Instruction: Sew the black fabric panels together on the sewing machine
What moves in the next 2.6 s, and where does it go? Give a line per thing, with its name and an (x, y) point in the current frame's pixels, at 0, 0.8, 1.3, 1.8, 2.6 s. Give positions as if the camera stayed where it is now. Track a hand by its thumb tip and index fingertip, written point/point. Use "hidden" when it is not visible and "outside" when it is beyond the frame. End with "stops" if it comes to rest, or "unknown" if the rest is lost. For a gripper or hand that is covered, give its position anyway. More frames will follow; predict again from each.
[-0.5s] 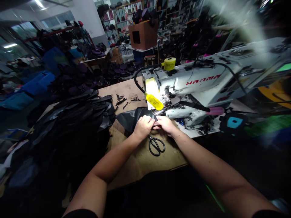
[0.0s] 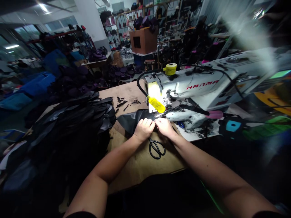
black fabric panel piece: (134, 121) (132, 115) (135, 113) (125, 121) (120, 140)
black scissors: (156, 148) (156, 148) (155, 145) (153, 133) (149, 141)
left hand: (154, 125)/(153, 124) (145, 114)/(144, 116) (131, 112)/(132, 111) (115, 108)/(116, 110) (100, 123)/(103, 121)
right hand: (156, 120)/(159, 127) (171, 124)/(170, 127) (159, 151)/(154, 141) (148, 132)/(149, 132) (149, 140)/(151, 143)

